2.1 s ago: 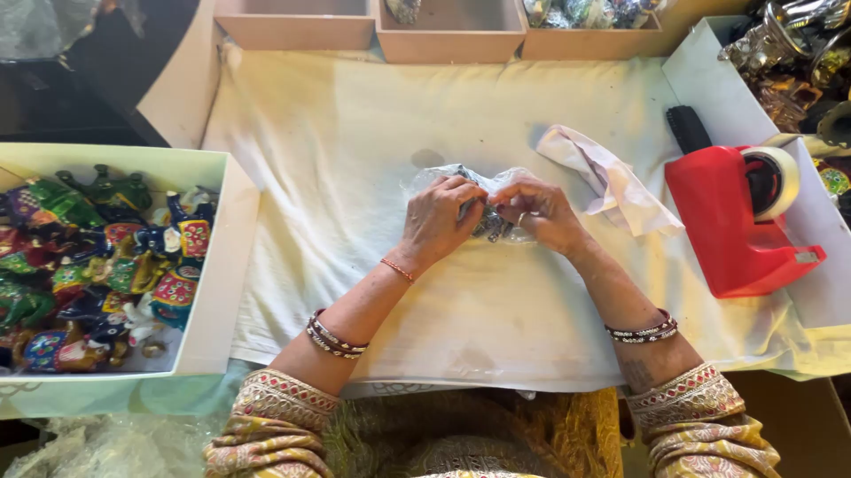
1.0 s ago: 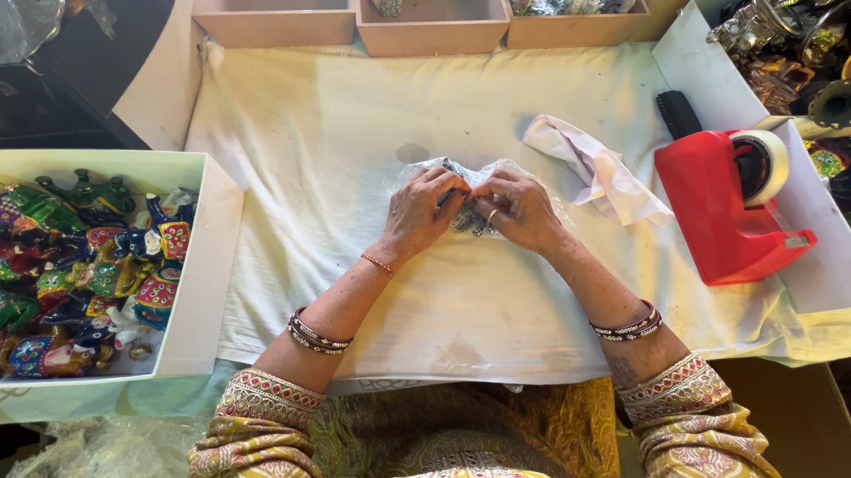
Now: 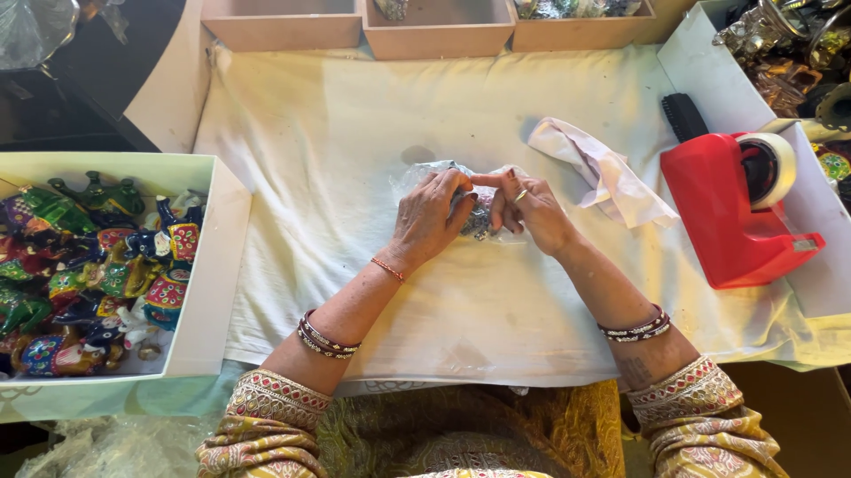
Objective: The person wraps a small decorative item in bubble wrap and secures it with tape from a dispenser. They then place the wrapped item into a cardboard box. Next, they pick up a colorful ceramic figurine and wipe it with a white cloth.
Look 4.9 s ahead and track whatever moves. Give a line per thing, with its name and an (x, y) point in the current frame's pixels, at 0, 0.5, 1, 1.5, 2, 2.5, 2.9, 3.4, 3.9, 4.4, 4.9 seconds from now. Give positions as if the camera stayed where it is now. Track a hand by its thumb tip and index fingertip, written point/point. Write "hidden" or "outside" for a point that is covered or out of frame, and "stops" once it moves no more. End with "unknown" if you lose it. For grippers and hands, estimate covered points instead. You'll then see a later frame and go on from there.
clear bubble wrap sheet: (473, 195) (486, 194) (488, 193) (481, 198) (486, 189) (494, 185) (498, 184) (491, 184) (482, 189) (478, 198) (480, 197)
left hand: (470, 197)/(464, 189) (470, 195)/(461, 186) (463, 197)/(460, 191) (457, 193)/(455, 182) (464, 196)/(457, 191) (461, 199)/(457, 191) (464, 200)/(456, 193) (456, 194)/(453, 188) (463, 198)/(460, 195) (467, 201)/(468, 181) (473, 212)/(480, 202)
right hand: (507, 169)/(474, 182) (516, 198)/(466, 187) (494, 218)/(463, 188) (494, 184)/(466, 192) (487, 200)/(465, 191) (458, 228)/(462, 188) (446, 241)/(468, 186) (480, 201)/(468, 189) (481, 198)/(480, 182) (490, 193)/(488, 187) (497, 171)/(500, 169)

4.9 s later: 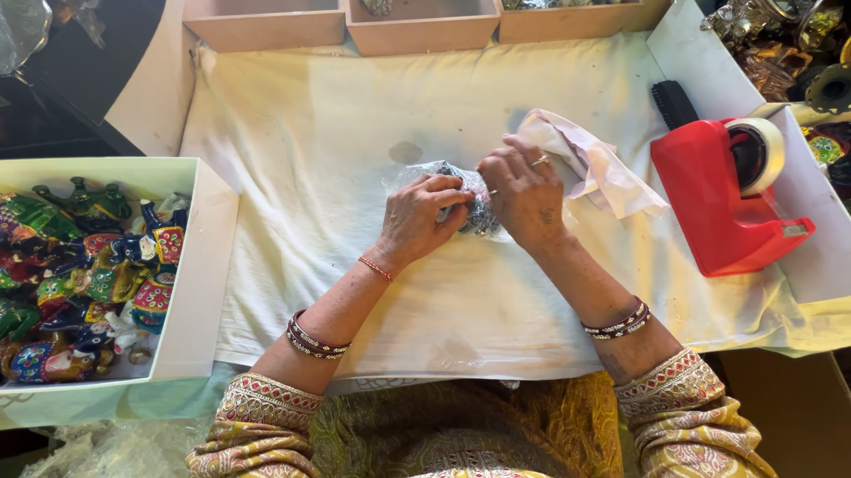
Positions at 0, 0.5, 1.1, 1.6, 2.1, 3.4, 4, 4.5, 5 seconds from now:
left hand: (464, 207)/(471, 197) (461, 207)/(464, 197) (462, 209)/(468, 180) (463, 209)/(467, 191) (445, 181)/(423, 138) (448, 189)/(450, 152) (457, 195)/(467, 163) (456, 209)/(454, 206) (455, 204)/(445, 183)
right hand: (487, 165)/(490, 163) (508, 207)/(479, 193) (515, 188)/(490, 179) (507, 200)/(488, 194) (520, 174)/(506, 168) (475, 209)/(478, 193) (473, 196)/(478, 177) (484, 197)/(480, 181) (472, 203)/(473, 195)

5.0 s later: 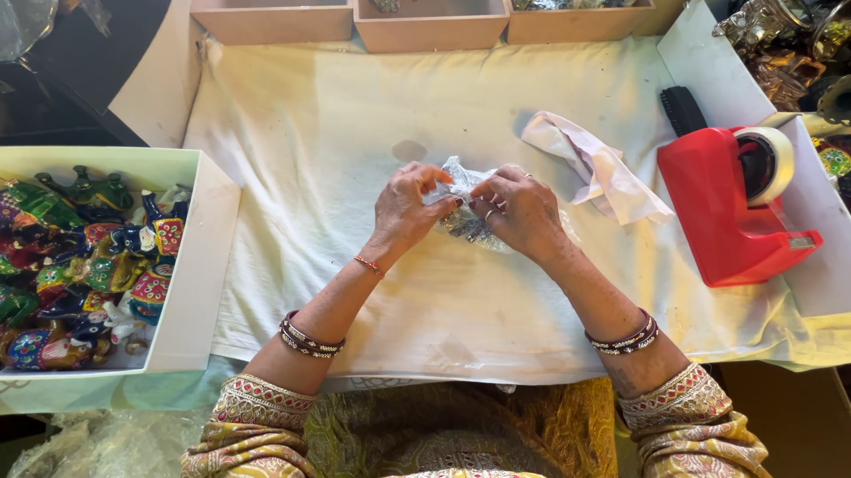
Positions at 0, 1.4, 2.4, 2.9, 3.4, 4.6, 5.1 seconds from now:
small painted figurine: (468, 220) (444, 199) (455, 198) (459, 199) (456, 195) (465, 205) (470, 208)
left hand: (458, 205)/(448, 184) (453, 195)/(451, 172) (464, 202)/(453, 171) (465, 203)/(455, 171) (468, 207)/(454, 180) (447, 195)/(447, 190) (463, 209)/(460, 204)
right hand: (475, 205)/(476, 197) (462, 214)/(474, 199) (483, 192)/(478, 182) (472, 192)/(491, 166) (472, 199)/(473, 174) (478, 194)/(478, 184) (479, 193)/(479, 186)

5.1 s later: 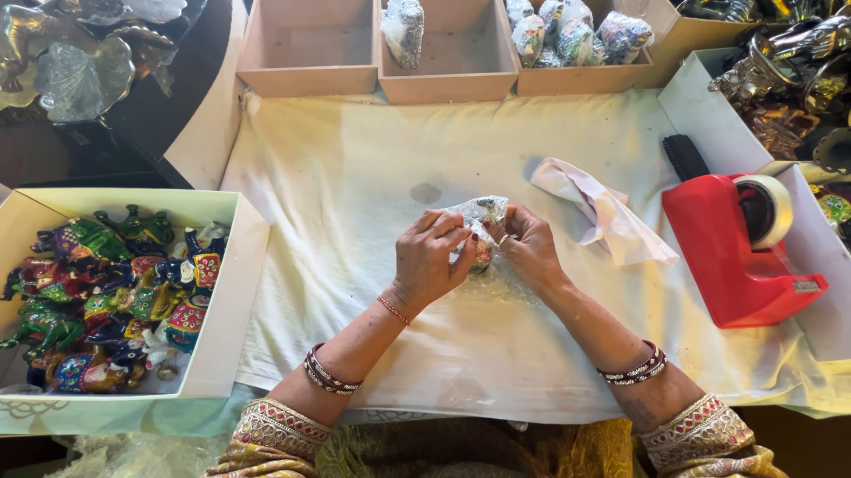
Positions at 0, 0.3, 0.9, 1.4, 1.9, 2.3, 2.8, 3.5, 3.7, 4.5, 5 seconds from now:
small painted figurine: (479, 238) (475, 240) (473, 231) (463, 227) (460, 222) (461, 223) (458, 219) (454, 218) (454, 214) (436, 208) (438, 208)
clear bubble wrap sheet: (481, 227) (479, 228) (477, 232) (473, 231) (466, 228) (468, 229) (466, 226) (462, 223) (459, 221) (452, 219) (452, 221)
left hand: (471, 239)/(469, 234) (469, 229)/(455, 235) (476, 234)/(473, 216) (468, 225)/(459, 210) (467, 226)/(461, 205) (468, 236)/(460, 205) (463, 232)/(459, 201) (464, 225)/(450, 199) (468, 226)/(452, 197) (450, 215)/(433, 190) (452, 222)/(435, 195)
right hand: (488, 224)/(487, 217) (484, 228)/(485, 221) (490, 226)/(491, 214) (499, 216)/(516, 200) (477, 230)/(483, 225) (483, 233)/(483, 223) (489, 239)/(478, 232) (485, 223)/(491, 205) (474, 239)/(482, 210) (499, 210)/(502, 205) (560, 166)/(558, 164)

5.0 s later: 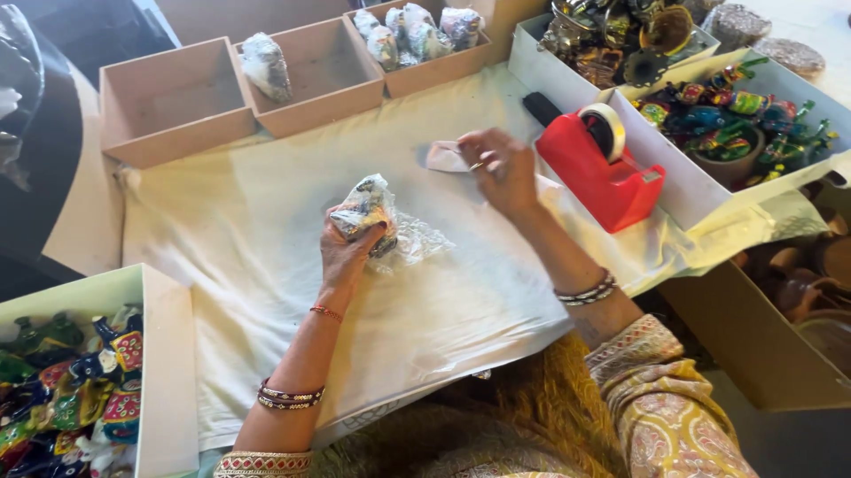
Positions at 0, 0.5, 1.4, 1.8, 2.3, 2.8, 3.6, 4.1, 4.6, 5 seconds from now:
strip of clear tape: hidden hidden hidden (661, 160) (666, 165) (668, 170) (675, 176) (659, 173) (664, 185) (662, 195)
right hand: (462, 146)/(459, 144) (659, 154)/(668, 158) (654, 168)/(661, 164) (667, 161)/(665, 163) (673, 173)/(676, 169) (675, 178)/(689, 172) (693, 179)/(685, 189) (673, 179)/(671, 186) (667, 183)/(665, 192) (662, 195)/(663, 202)

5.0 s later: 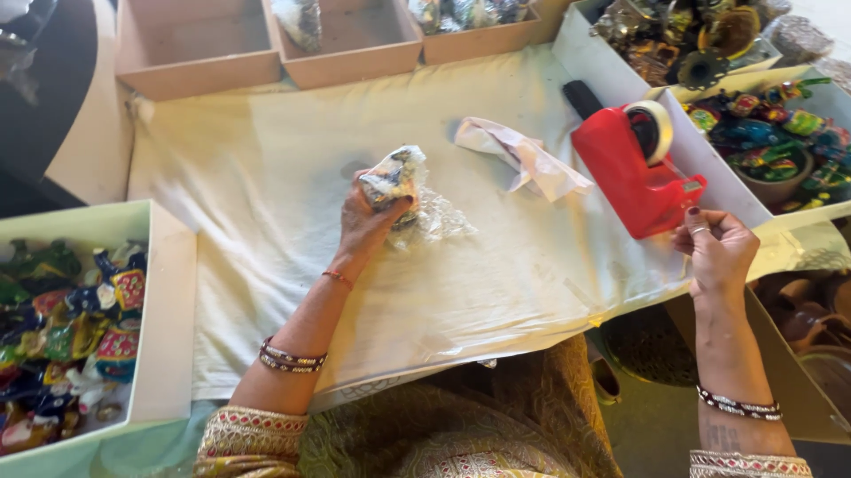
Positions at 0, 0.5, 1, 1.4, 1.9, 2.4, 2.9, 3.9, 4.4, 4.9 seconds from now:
small painted figurine: (392, 185) (396, 190) (398, 187) (398, 187) (384, 184) (394, 185) (408, 197) (378, 183) (403, 186) (403, 209)
clear bubble wrap sheet: (411, 197) (410, 197) (408, 195) (409, 196) (396, 190) (397, 176) (401, 187) (388, 154) (411, 157) (402, 168)
strip of clear tape: (689, 210) (431, 200) (421, 196) (418, 197) hidden hidden hidden hidden hidden hidden
left hand: (410, 199)/(386, 175) (414, 203)/(390, 177) (416, 201)/(393, 176) (416, 199)/(393, 175) (399, 192)/(379, 170) (408, 199)/(388, 170) (410, 199)/(398, 179) (377, 183)/(356, 170) (396, 198)/(391, 162) (400, 205)/(402, 192)
right hand: (689, 210)/(689, 217) (436, 196)/(439, 205) (423, 192)/(428, 203) (421, 195)/(434, 211) (429, 194)/(431, 202) (409, 218)/(433, 156) (423, 213)/(425, 177) (457, 164)/(461, 162) (429, 187)/(426, 176) (426, 201)/(424, 188)

